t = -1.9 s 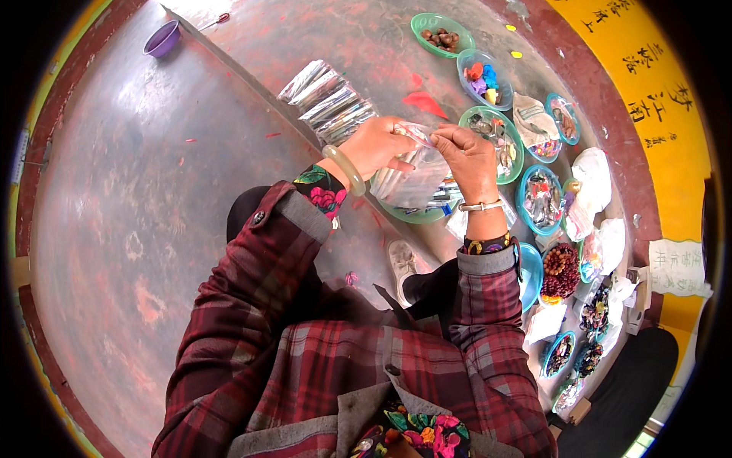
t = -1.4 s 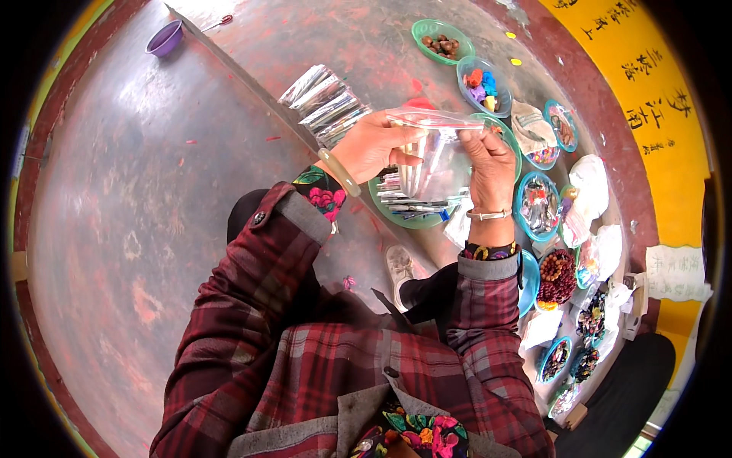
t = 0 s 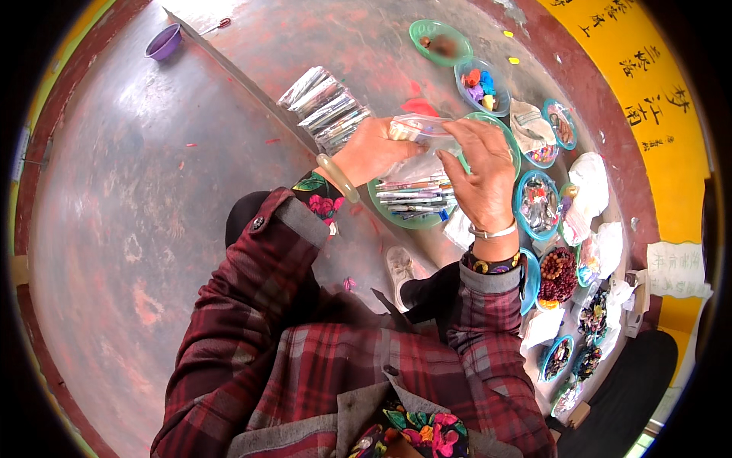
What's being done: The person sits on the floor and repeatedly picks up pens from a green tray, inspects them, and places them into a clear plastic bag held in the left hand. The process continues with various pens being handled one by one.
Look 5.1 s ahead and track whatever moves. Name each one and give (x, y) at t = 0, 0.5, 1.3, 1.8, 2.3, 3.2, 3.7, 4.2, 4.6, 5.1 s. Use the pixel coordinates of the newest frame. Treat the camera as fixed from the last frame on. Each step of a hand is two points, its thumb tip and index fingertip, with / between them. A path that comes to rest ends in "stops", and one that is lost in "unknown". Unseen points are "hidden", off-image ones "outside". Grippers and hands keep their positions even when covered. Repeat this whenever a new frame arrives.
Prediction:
clear zip bag of pens: (419, 149) (413, 145) (391, 125) (399, 128) (407, 166) (413, 171) (418, 165) (429, 157) (433, 151) (423, 148)
white pen with purple cap: hidden hidden hidden hidden hidden (403, 170) (406, 172) (419, 160) (422, 158) (410, 150)
tan and white printed pen: hidden hidden hidden hidden (518, 133) (438, 156) (416, 179) (430, 166) (433, 165) (421, 154)
left hand: (420, 150)/(425, 137) (416, 145)/(417, 133) (390, 127)/(390, 117) (396, 127)/(398, 117) (409, 163)/(411, 157) (417, 164)/(424, 159) (418, 153)/(429, 146) (416, 139)/(426, 133) (412, 140)/(427, 124) (419, 143)/(429, 124)
right hand: (451, 150)/(451, 128) (448, 157)/(448, 151) (418, 169)/(419, 168) (441, 165)/(438, 159) (525, 133)/(555, 114) (466, 135)/(471, 122) (447, 138)/(447, 125) (465, 123)/(463, 127) (475, 127)/(476, 131) (471, 124)/(473, 127)

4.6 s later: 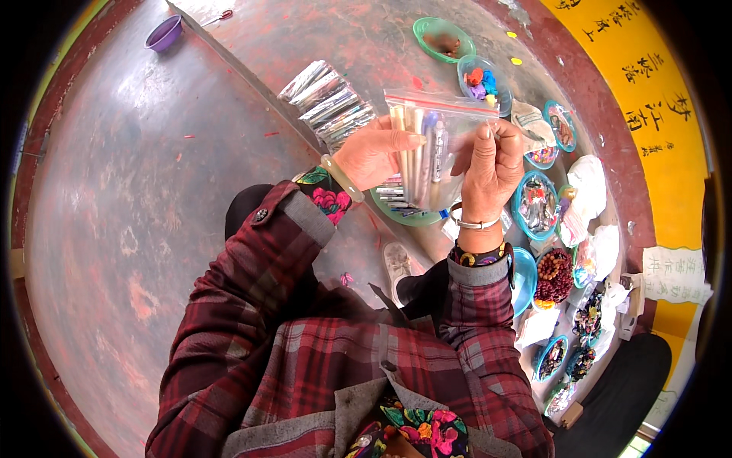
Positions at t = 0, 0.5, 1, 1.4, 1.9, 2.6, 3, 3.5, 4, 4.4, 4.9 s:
clear zip bag of pens: (438, 149) (427, 145) (387, 105) (388, 110) (395, 109) (423, 157) (442, 167) (435, 178) (426, 175) (421, 171) (419, 165)
white pen with purple cap: (427, 156) (414, 146) (378, 116) (377, 114) (382, 118) hidden hidden hidden hidden hidden hidden
tan and white printed pen: (438, 163) (425, 151) (388, 122) (386, 121) (390, 125) hidden hidden hidden hidden hidden (409, 179)
white pen with pink tip: hidden hidden hidden hidden hidden (521, 152) (449, 126) (460, 142) (522, 146) (499, 144) (452, 154)
left hand: (417, 137)/(432, 122) (424, 140)/(434, 121) (383, 103)/(389, 88) (384, 103)/(390, 89) (392, 107)/(397, 95) (417, 159)/(422, 151) (432, 171)/(449, 134) (424, 184)/(431, 173) (416, 179)/(422, 163) (423, 173)/(429, 161) (420, 163)/(429, 151)
right hand: (482, 126)/(482, 130) (477, 123)/(478, 126) (424, 166)/(418, 164) (395, 176)/(395, 174) (446, 145)/(442, 142) (557, 145)/(565, 130) (465, 130)/(458, 129) (473, 146)/(467, 132) (565, 146)/(564, 141) (528, 137)/(528, 126) (478, 136)/(482, 124)

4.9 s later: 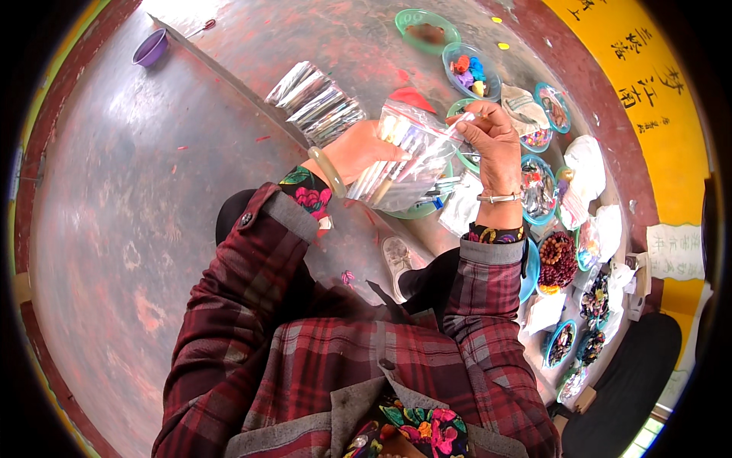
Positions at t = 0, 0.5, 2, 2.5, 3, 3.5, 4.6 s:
clear zip bag of pens: (405, 156) (407, 150) (368, 92) (362, 99) (393, 127) (415, 165) (409, 150)
white pen with purple cap: hidden (389, 154) (358, 101) (351, 108) (372, 137) hidden (393, 158)
tan and white printed pen: (396, 171) (400, 161) (372, 112) (363, 114) (381, 144) (404, 180) (402, 164)
white pen with pink tip: (437, 142) (414, 161) (384, 111) (374, 112) (394, 146) hidden hidden
pink and cream pen: hidden hidden hidden hidden (493, 120) (508, 122) (434, 144)
left hand: (405, 153)/(415, 141) (407, 136)/(418, 121) (359, 87)/(366, 68) (356, 89)/(361, 68) (386, 129)/(393, 110) (415, 168)/(426, 149) (411, 142)/(421, 124)
right hand: (461, 121)/(465, 109) (459, 114)/(452, 100) (440, 125)/(436, 129) (397, 171)/(398, 171) (491, 120)/(507, 96) (527, 118)/(544, 98) (453, 118)/(454, 111)

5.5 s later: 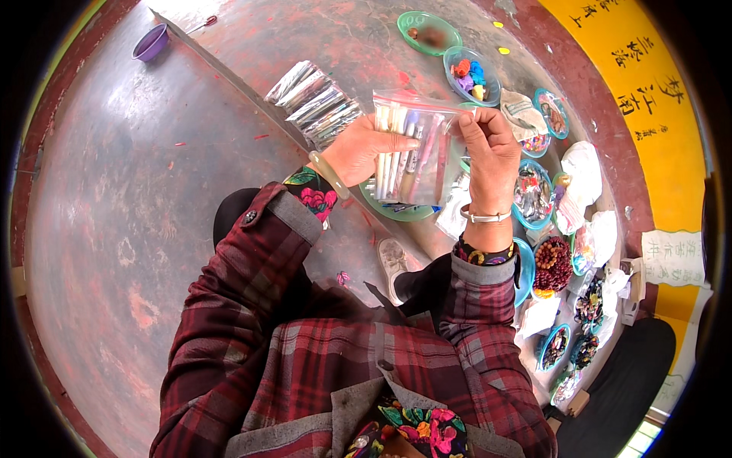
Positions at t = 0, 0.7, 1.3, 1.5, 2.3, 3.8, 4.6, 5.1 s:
clear zip bag of pens: (416, 149) (423, 164) (391, 113) (402, 121) (366, 84) (408, 162) (410, 181) (407, 179)
tan and white printed pen: (412, 160) (422, 176) (398, 133) hidden hidden hidden hidden hidden
pink and cream pen: (428, 152) (437, 167) (415, 121) (414, 128) hidden hidden hidden hidden
orange and white printed pen: hidden hidden hidden hidden hidden (523, 139) (475, 135) (462, 147)
left hand: (410, 141)/(423, 121) (422, 154)/(436, 137) (383, 105)/(400, 95) (387, 108)/(406, 96) (343, 74)/(354, 59) (409, 158)/(419, 145) (415, 180)/(426, 170) (412, 175)/(425, 162)
right hand: (463, 117)/(464, 113) (463, 109)/(464, 112) (446, 124)/(452, 121) (449, 135)/(454, 125) (425, 149)/(422, 147) (525, 133)/(555, 109) (485, 128)/(498, 97) (477, 133)/(486, 107)

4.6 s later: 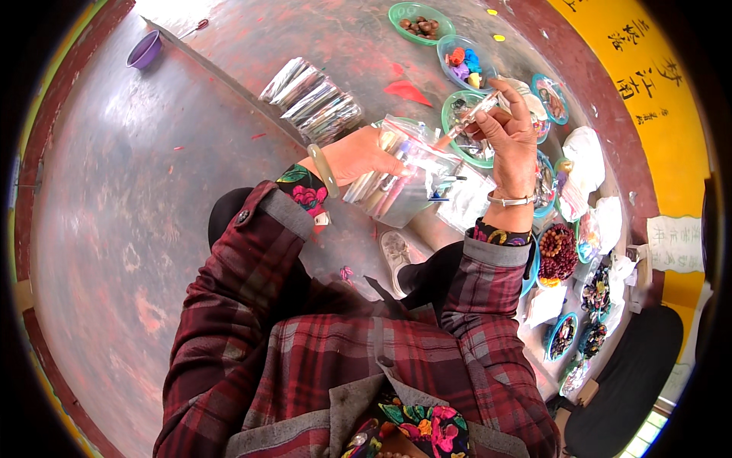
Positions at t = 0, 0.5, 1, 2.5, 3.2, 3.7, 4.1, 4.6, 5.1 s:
clear zip bag of pens: (403, 172) (400, 170) (395, 173) (405, 139) (400, 132) (366, 92) (366, 99) (370, 105) (411, 158)
orange and white printed pen: (467, 121) (455, 134) (446, 143) (426, 146) hidden hidden hidden hidden hidden
left hand: (408, 170)/(419, 160) (405, 166)/(418, 152) (403, 172)/(417, 157) (400, 124)/(411, 110) (396, 118)/(402, 103) (356, 86)/(363, 72) (358, 90)/(363, 75) (363, 99)/(370, 82) (407, 162)/(416, 147)
right hand: (476, 113)/(489, 81) (469, 120)/(477, 92) (467, 119)/(473, 102) (444, 111)/(445, 113) (446, 102)/(442, 108) (395, 172)/(396, 172) (384, 178)/(385, 179) (432, 148)/(432, 124) (543, 122)/(574, 101)

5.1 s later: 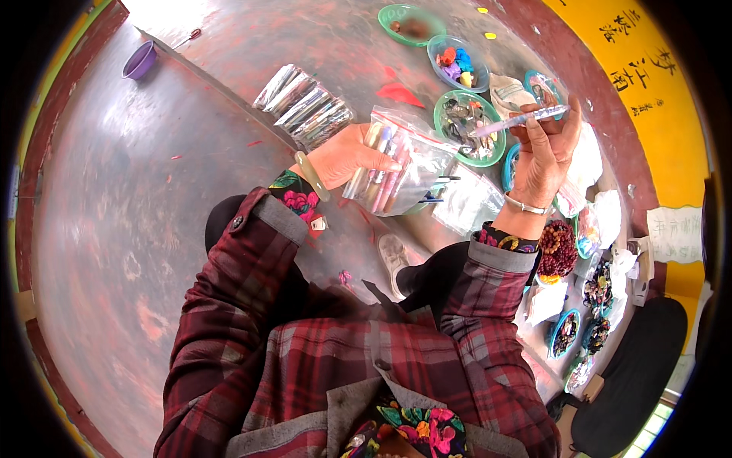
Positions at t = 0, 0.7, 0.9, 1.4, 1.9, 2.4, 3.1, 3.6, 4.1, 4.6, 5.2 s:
clear zip bag of pens: (400, 160) (398, 164) (397, 162) (396, 154) (397, 145) (394, 141) (354, 106) (351, 106) (368, 116) (399, 161) (395, 153)
lilac patterned pen: (519, 120) (458, 124) (437, 142) (412, 163) hidden hidden hidden hidden hidden hidden hidden
mint green pen: hidden hidden hidden hidden hidden hidden hidden hidden (472, 127) (479, 123) (428, 137)
left hand: (396, 164)/(406, 149) (400, 167)/(409, 152) (399, 162)/(408, 147) (399, 151)/(410, 136) (389, 140)/(401, 120) (388, 132)/(398, 109) (343, 97)/(349, 78) (341, 98)/(348, 79) (363, 116)/(371, 98) (402, 164)/(410, 147) (396, 155)/(405, 136)
right hand: (533, 117)/(563, 94) (462, 124)/(475, 84) (454, 126)/(455, 102) (445, 124)/(444, 118) (441, 124)/(436, 113) (433, 119)/(428, 117) (383, 176)/(384, 175) (370, 177)/(370, 177) (486, 115)/(494, 96) (517, 117)/(526, 92) (446, 122)/(456, 102)

